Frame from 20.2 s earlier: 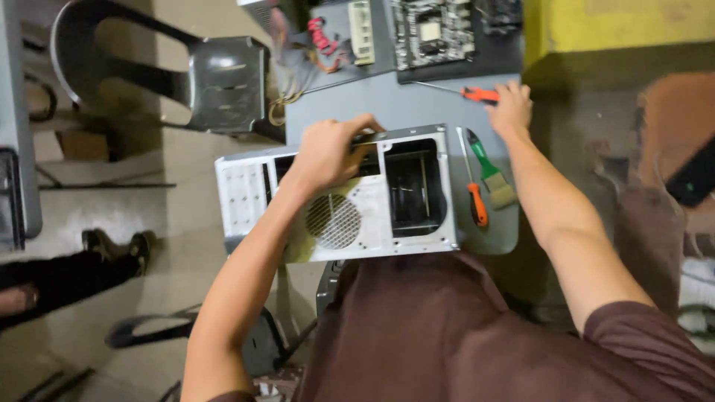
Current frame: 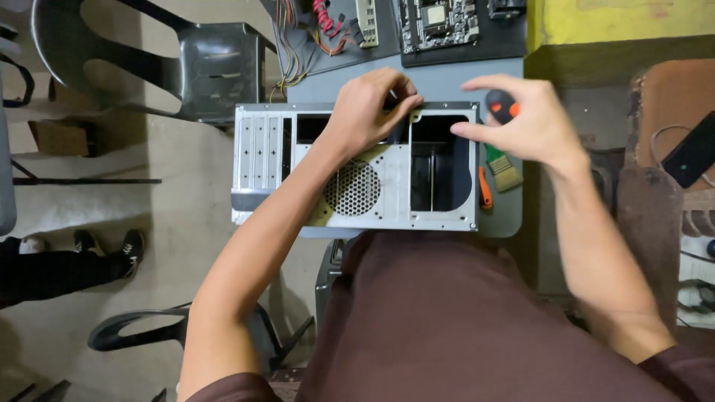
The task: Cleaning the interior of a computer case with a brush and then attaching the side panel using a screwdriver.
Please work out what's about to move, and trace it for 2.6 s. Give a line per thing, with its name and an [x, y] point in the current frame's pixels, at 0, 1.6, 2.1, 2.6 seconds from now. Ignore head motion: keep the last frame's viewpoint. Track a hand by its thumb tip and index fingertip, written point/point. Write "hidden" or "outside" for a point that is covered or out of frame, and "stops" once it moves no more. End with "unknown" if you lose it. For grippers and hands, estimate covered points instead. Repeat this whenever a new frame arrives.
long screwdriver with red and black handle: [499, 108] [486, 119] [527, 104] [549, 53]
left hand: [420, 99]/[409, 100] [451, 107]/[453, 103] [447, 111]/[448, 100] [443, 111]/[447, 104]
right hand: [460, 130]/[462, 95] [461, 119]/[456, 103] [496, 101]/[494, 74] [701, 45]/[598, 25]

